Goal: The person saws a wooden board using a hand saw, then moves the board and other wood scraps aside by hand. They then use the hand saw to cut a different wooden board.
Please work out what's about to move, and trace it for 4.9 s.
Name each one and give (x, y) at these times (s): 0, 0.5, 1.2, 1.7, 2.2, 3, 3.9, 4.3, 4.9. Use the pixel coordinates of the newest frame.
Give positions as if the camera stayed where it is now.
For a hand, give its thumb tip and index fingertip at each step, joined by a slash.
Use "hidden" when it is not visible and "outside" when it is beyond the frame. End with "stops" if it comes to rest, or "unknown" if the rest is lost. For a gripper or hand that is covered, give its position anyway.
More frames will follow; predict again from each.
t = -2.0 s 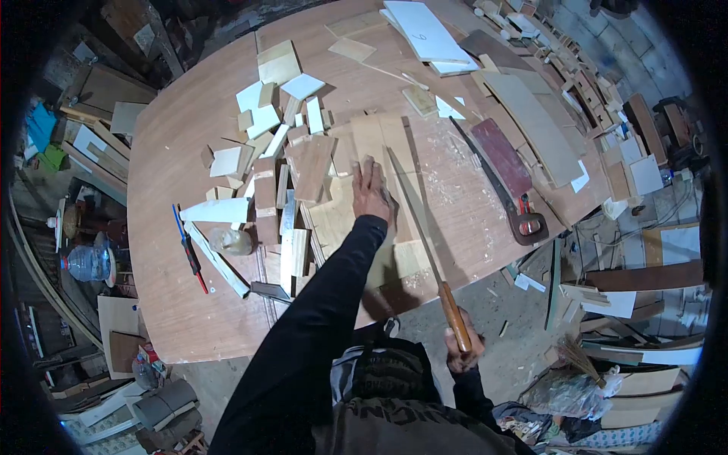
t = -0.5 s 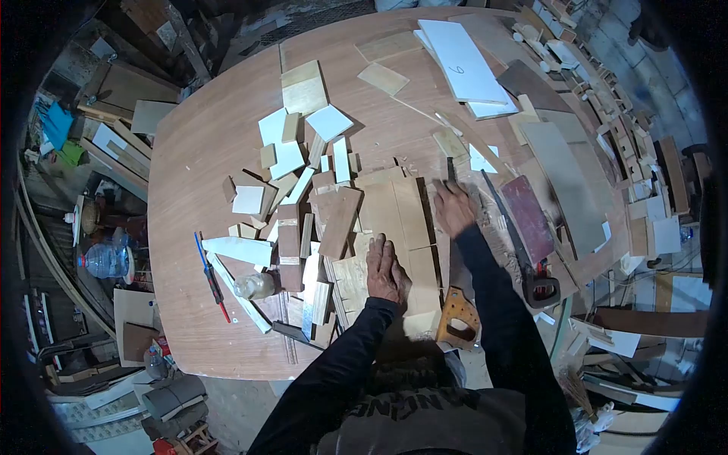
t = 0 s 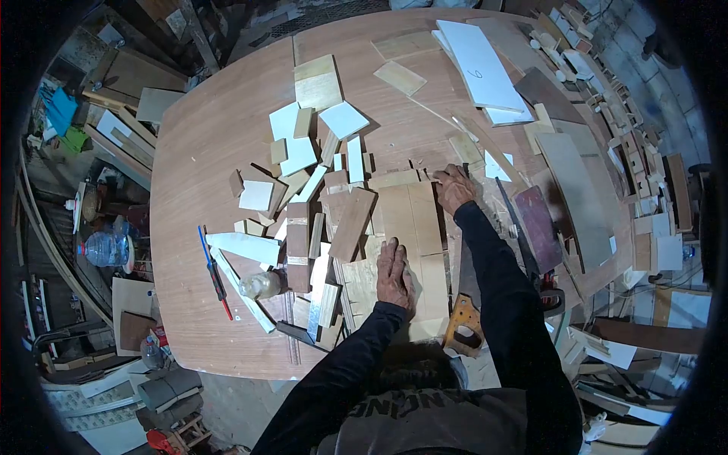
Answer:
right hand: (438, 186)/(434, 174) (430, 174)/(427, 166) (454, 173)/(450, 163) (458, 190)/(459, 185) (450, 169)/(450, 162) (413, 194)/(417, 193) (408, 190)/(412, 186) stops

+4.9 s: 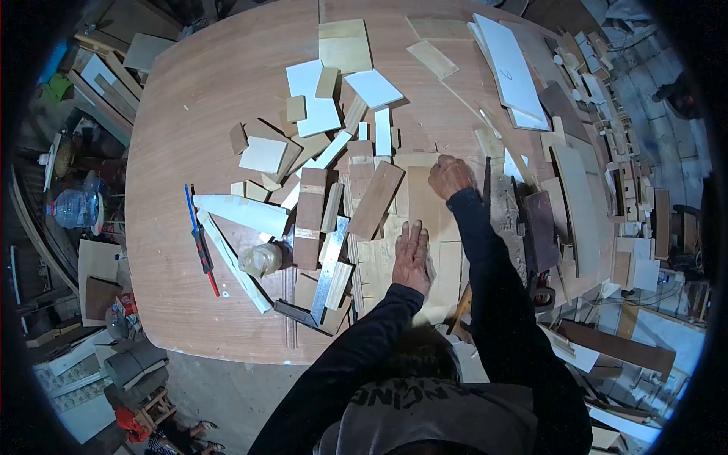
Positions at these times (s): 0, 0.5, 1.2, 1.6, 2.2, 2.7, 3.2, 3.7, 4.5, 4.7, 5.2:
hand saw with wooden handle: (487, 199) (487, 199) (487, 199) (487, 199) (493, 270) (492, 277) (497, 315) (478, 335) (477, 340) (471, 334) (468, 327)
left hand: (422, 255)/(425, 229) (424, 254)/(425, 229) (421, 257)/(424, 229) (423, 256)/(426, 230) (431, 252)/(431, 226) (433, 247)/(433, 223) (434, 244)/(434, 224) (438, 245)/(437, 220) (442, 242)/(441, 220) stops
right hand: (433, 171)/(438, 172) (434, 179)/(446, 182) (435, 171)/(439, 172) (433, 168)/(438, 168) (468, 328)/(476, 313) (459, 340)/(467, 325) (472, 358)/(479, 354) (460, 379)/(467, 377) (462, 383)/(477, 372) (458, 381)/(469, 364) (455, 381)/(469, 366)

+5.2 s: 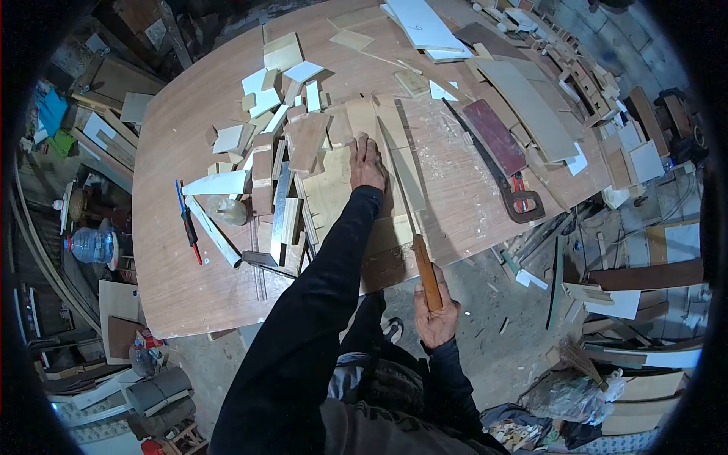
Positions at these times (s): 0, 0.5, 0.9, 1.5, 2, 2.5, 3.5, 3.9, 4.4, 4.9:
hand saw with wooden handle: (407, 212) (409, 211) (426, 220) (431, 160) (425, 126) (386, 135) stops
left hand: (375, 157)/(369, 141) (374, 157)/(372, 139) (377, 163)/(371, 142) (378, 157)/(366, 133) (376, 124)/(357, 98) (374, 119)/(356, 101) (368, 120)/(347, 100) stops
right hand: (420, 289)/(432, 266) (421, 289)/(431, 265) (438, 305)/(450, 283) (431, 250)/(446, 215) (424, 205)/(434, 191) (369, 105)/(379, 102) (371, 108)/(376, 110) (370, 107)/(375, 108) (366, 104)/(371, 98) (385, 105)/(389, 107)

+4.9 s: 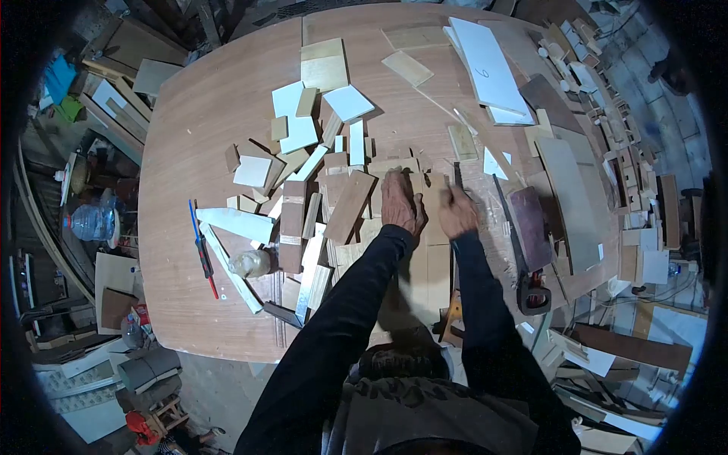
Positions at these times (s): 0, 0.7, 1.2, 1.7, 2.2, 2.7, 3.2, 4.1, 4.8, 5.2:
hand saw with wooden handle: (455, 279) (469, 271) (469, 254) (469, 254) (469, 254) (465, 274) (472, 279) (446, 329) (442, 338) (439, 322)
left hand: (415, 197)/(400, 169) (410, 248)/(392, 226) (414, 239)/(391, 221) (411, 243)/(385, 228) (412, 245)/(389, 228) (408, 244)/(393, 229) (412, 243)/(401, 227) (422, 249)/(418, 225) (418, 238)/(418, 218) (419, 240)/(420, 219)
right hand: (441, 193)/(443, 191) (459, 323)/(467, 313) (444, 281)/(454, 265) (386, 193)/(387, 168) (454, 226)/(457, 212) (448, 352)/(458, 334) (458, 338)/(471, 334) (435, 387)/(444, 384) (432, 391)/(448, 378) (429, 374)/(444, 359)

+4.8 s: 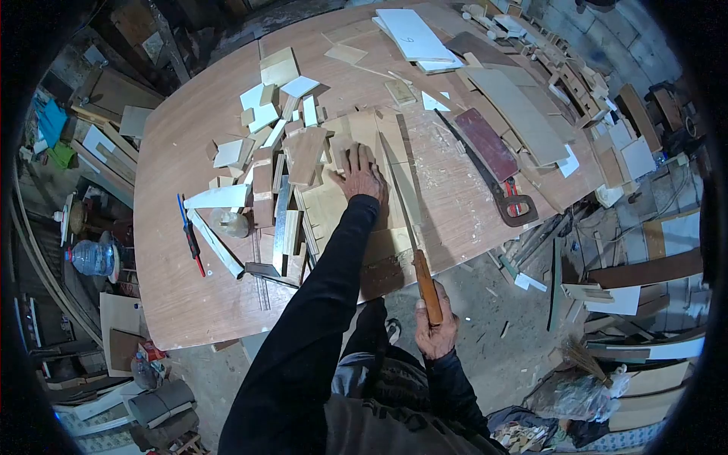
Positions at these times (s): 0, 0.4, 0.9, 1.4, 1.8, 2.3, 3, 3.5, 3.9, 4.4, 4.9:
hand saw with wooden handle: (409, 230) (402, 214) (402, 218) (408, 218) (411, 215) (402, 228) (412, 233) stops
right hand: (421, 303)/(434, 282) (412, 282)/(424, 261) (411, 290)/(423, 270) (420, 286)/(430, 266) (424, 288)/(434, 266) (413, 302)/(422, 284) (420, 301)/(429, 282) (422, 302)/(434, 283) (422, 301)/(433, 281) (427, 308)/(439, 288) (423, 317)/(436, 290)

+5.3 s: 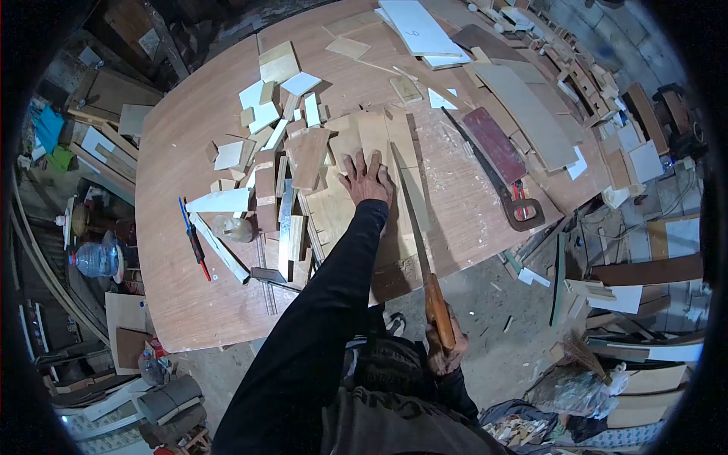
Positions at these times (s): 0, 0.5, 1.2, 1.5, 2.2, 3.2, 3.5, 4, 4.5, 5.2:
hand saw with wooden handle: (421, 248) (425, 248) (425, 245) (419, 245) (420, 249) (424, 243) (423, 243) (446, 207) (437, 168) (427, 164)
long light plywood board: (379, 159) (379, 159) (378, 182) (378, 182) (379, 184) (380, 184) (380, 187) (384, 188) (376, 187) (377, 182)
left hand: (382, 168)/(378, 152) (383, 173)/(380, 156) (387, 133)/(376, 105) (387, 127)/(387, 110) (392, 124)/(387, 113) (382, 114)/(381, 113) (378, 116)/(379, 116) (375, 123)/(374, 115) (371, 126)/(373, 123) (386, 135)/(390, 119)
right hand: (432, 324)/(446, 303) (437, 331)/(453, 306) (438, 330)/(452, 305) (424, 340)/(440, 310) (428, 332)/(438, 311) (430, 327)/(449, 302) (436, 327)/(449, 305) (438, 289)/(458, 269) (425, 239)/(447, 210) (405, 138)/(400, 130)

